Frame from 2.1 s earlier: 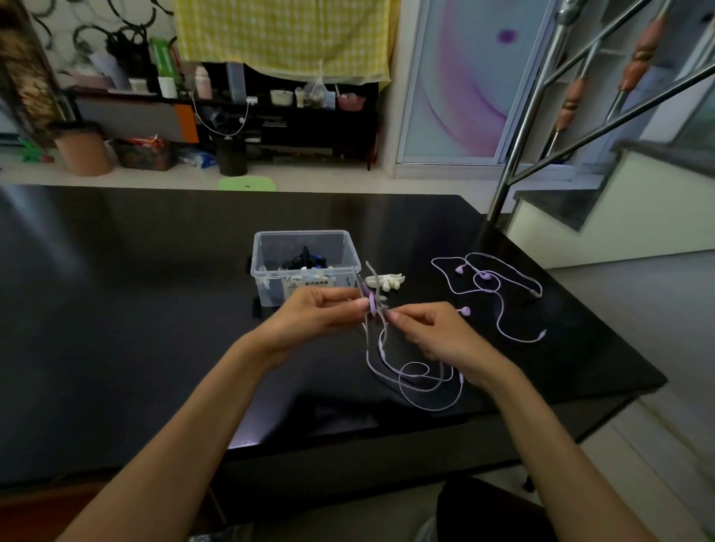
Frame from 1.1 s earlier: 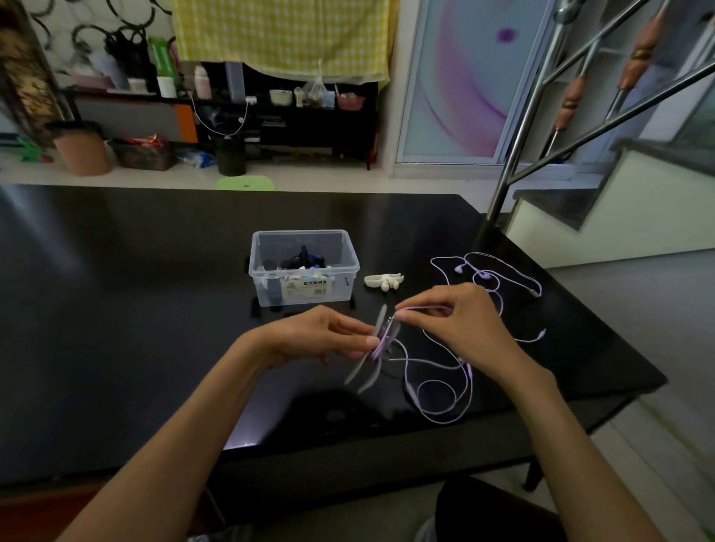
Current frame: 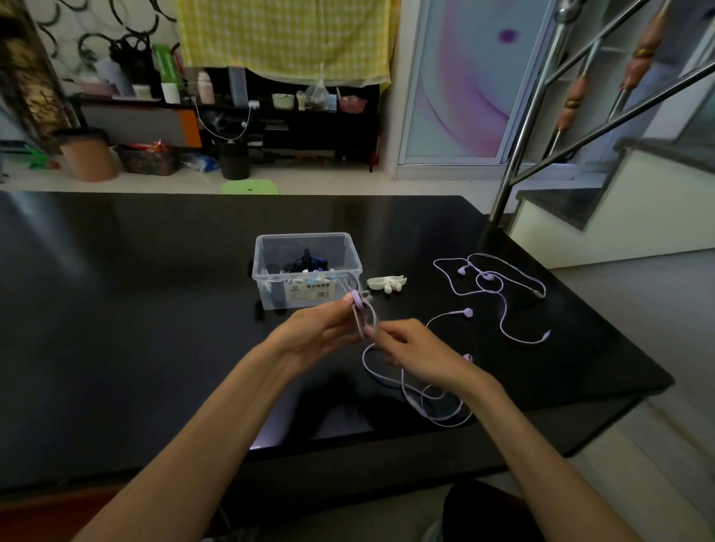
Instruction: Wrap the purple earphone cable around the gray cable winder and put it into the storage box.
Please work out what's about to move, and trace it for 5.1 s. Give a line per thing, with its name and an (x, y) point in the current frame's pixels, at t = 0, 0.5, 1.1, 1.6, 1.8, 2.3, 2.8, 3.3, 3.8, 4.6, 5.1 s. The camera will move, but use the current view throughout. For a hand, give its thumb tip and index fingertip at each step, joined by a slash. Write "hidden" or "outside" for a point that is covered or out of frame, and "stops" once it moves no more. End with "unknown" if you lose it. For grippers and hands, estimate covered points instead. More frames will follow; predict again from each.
gray cable winder: (360, 304) (375, 339) (376, 314) (358, 312) (348, 307) (374, 341) (393, 318) (379, 312) (364, 324) (373, 310) (337, 299)
purple earphones: (411, 378) (437, 395) (465, 373) (355, 310) (346, 305) (437, 386) (439, 381) (376, 309) (422, 367) (367, 306) (390, 325)
left hand: (358, 295)/(372, 302) (372, 336)/(381, 332) (366, 313)/(389, 310) (353, 307)/(365, 312) (345, 303)/(357, 308) (371, 338)/(379, 331) (387, 317)/(404, 310) (372, 303)/(383, 306) (367, 323)/(368, 316) (368, 302)/(385, 310) (339, 295)/(332, 288)
right hand: (361, 326)/(361, 349) (390, 311)/(381, 326) (398, 323)/(392, 337) (372, 329)/(368, 336) (365, 335)/(361, 337) (393, 296)/(400, 327) (406, 302)/(397, 325) (384, 318)/(372, 333) (386, 324)/(379, 329) (382, 316)/(380, 335) (375, 329)/(364, 335)

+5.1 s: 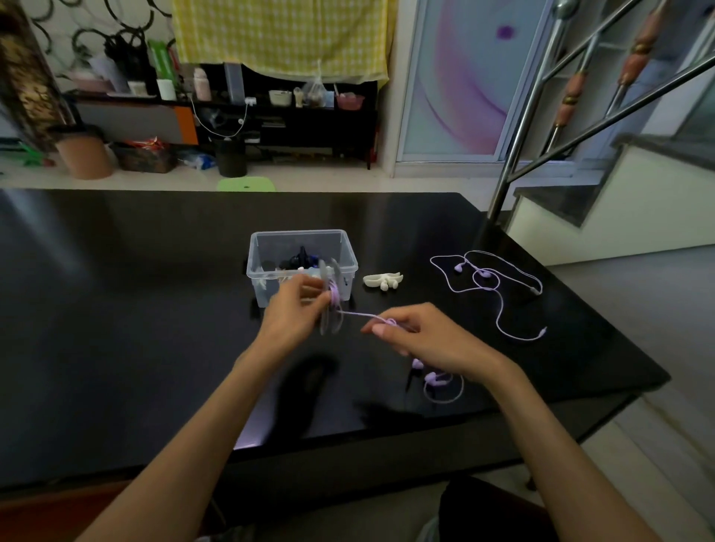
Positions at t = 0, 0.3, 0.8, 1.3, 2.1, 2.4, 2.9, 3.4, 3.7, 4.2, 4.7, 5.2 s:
gray cable winder: (332, 296) (323, 282) (312, 283) (322, 294) (266, 258) (268, 243) (222, 235) (361, 286) (352, 299) (380, 382) (382, 305) (378, 310)
purple earphones: (385, 322) (399, 318) (380, 358) (369, 354) (375, 277) (368, 295) (357, 288) (370, 325) (377, 326) (411, 365) (421, 359) (420, 359)
left hand: (334, 292)/(327, 285) (327, 277)/(319, 272) (314, 278)/(304, 273) (320, 289)/(315, 282) (273, 251)/(260, 251) (266, 241)/(253, 233) (225, 236)/(214, 234) (354, 287)/(358, 279) (349, 295)/(350, 291) (375, 375)/(392, 370) (376, 297)/(396, 302) (374, 308)/(390, 309)
right hand: (370, 326)/(359, 332) (399, 343)/(393, 307) (423, 358)/(423, 327) (366, 354)/(367, 353) (466, 271)/(467, 272) (438, 313)/(441, 300) (480, 326)/(485, 305) (359, 305)/(346, 296) (376, 318)/(369, 336) (408, 343)/(411, 352) (396, 304)/(403, 333) (401, 310)/(405, 333)

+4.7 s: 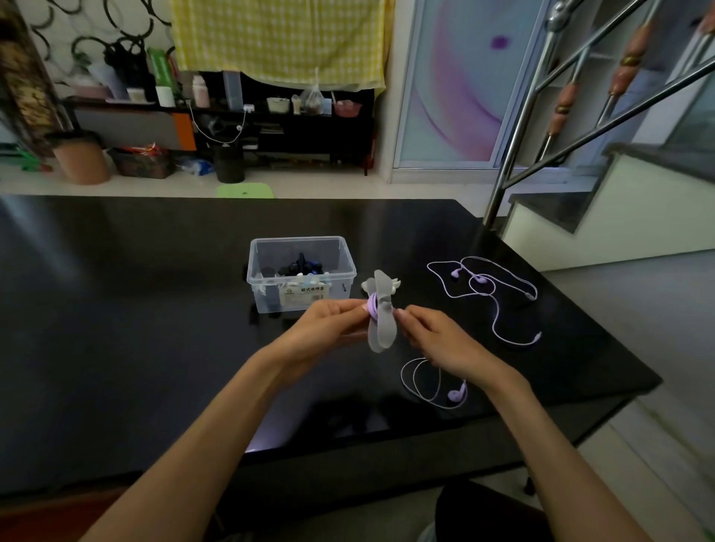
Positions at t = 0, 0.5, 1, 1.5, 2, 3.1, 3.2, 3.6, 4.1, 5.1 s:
gray cable winder: (381, 311) (376, 315) (383, 318) (388, 302) (386, 306) (384, 287) (389, 291) (395, 286) (392, 289) (394, 292)
purple earphones: (419, 363) (418, 363) (418, 361) (389, 304) (387, 309) (386, 290) (391, 293) (399, 292) (395, 292) (390, 294)
left hand: (375, 302)/(394, 307) (373, 313)/(388, 315) (379, 315)/(390, 314) (384, 305)/(386, 291) (386, 314)/(391, 292) (377, 293)/(380, 277) (383, 296)/(386, 280) (392, 292)/(394, 277) (389, 294)/(392, 278) (386, 294)/(403, 276)
right hand: (394, 309)/(401, 338) (399, 315)/(403, 338) (403, 313)/(392, 330) (405, 300)/(401, 316) (400, 306)/(397, 323) (415, 283)/(407, 274) (410, 286)/(400, 278) (412, 281)/(401, 271) (409, 284)/(383, 286) (409, 289)/(381, 288)

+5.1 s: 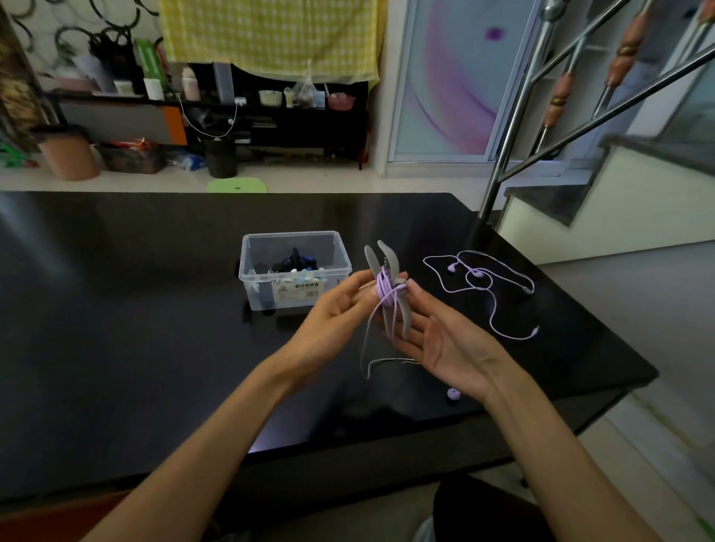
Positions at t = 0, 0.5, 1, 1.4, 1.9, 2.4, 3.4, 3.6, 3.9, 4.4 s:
gray cable winder: (390, 288) (388, 284) (372, 284) (357, 344) (396, 344) (365, 304) (362, 417) (367, 322) (346, 297) (364, 343)
purple earphones: (387, 291) (386, 288) (375, 288) (359, 342) (391, 344) (359, 298) (360, 411) (364, 320) (344, 295) (370, 342)
left hand: (382, 290)/(400, 272) (378, 291)/(393, 270) (366, 286)/(369, 270) (357, 341)/(362, 334) (382, 342)/(407, 330) (358, 298)/(372, 296) (349, 404)/(381, 409) (358, 321)/(377, 310) (340, 296)/(350, 294) (364, 337)/(364, 334)
right hand: (406, 285)/(377, 285) (403, 284)/(381, 284) (380, 296)/(357, 316) (379, 320)/(373, 333) (409, 328)/(394, 336) (378, 324)/(368, 335) (405, 361)/(401, 368) (391, 328)/(393, 345) (370, 332)/(358, 343) (384, 341)/(384, 343)

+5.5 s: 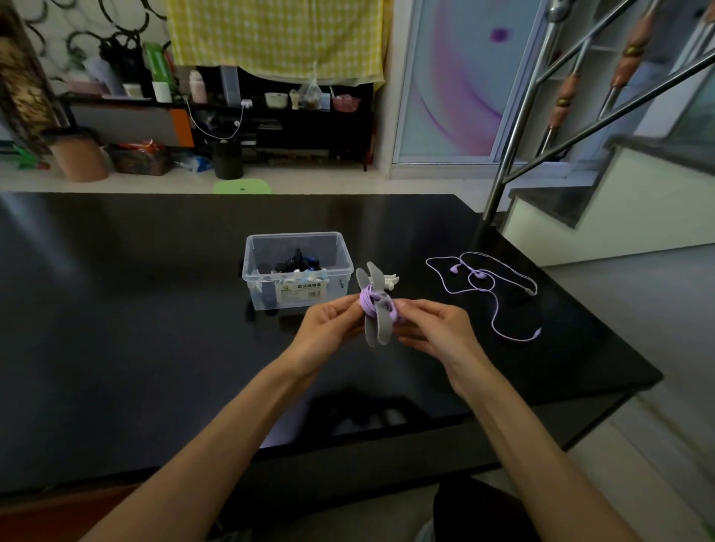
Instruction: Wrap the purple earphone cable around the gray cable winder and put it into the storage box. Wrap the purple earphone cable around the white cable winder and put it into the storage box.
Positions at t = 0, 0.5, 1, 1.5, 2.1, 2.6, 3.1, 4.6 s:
gray cable winder: (377, 304) (357, 265) (311, 259) hidden hidden hidden hidden hidden
purple earphones: (373, 303) (359, 269) (316, 260) (315, 277) (318, 275) (321, 274) (321, 274) hidden
purple earphones: (485, 282) (485, 282) (485, 282) (485, 282) (485, 282) (474, 281) (481, 287) (455, 282)
white cable winder: (389, 282) (389, 282) (389, 282) (389, 282) (389, 282) (389, 282) (389, 282) (341, 303)
left hand: (368, 301)/(384, 295) (343, 277)/(354, 260) (304, 255)/(294, 264) (295, 278)/(289, 274) (392, 267)/(394, 270) (452, 307)/(452, 306) (383, 286)/(382, 257) (348, 318)/(341, 302)
right hand: (394, 302)/(386, 302) (355, 282)/(364, 253) (327, 265)/(312, 249) (318, 272)/(315, 270) (474, 280)/(468, 281) (469, 339)/(464, 336) (491, 305)/(476, 330) (385, 300)/(387, 295)

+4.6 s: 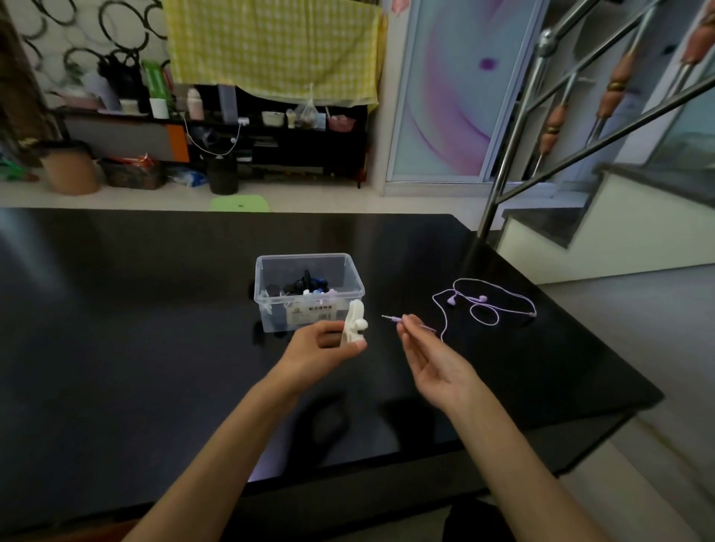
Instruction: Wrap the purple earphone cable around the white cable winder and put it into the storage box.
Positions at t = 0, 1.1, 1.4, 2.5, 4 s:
purple earphones: (467, 304) (467, 305) (469, 305) (467, 325) (478, 328)
white cable winder: (354, 324) (379, 338) (384, 345) (337, 317) (379, 386)
left hand: (364, 340)/(355, 324) (378, 336)/(382, 319) (384, 344)/(387, 315) (336, 315)/(335, 313) (383, 371)/(391, 395)
right hand: (400, 322)/(402, 317) (391, 329)/(390, 318) (386, 328)/(375, 327) (370, 339)/(356, 339) (400, 364)/(404, 383)

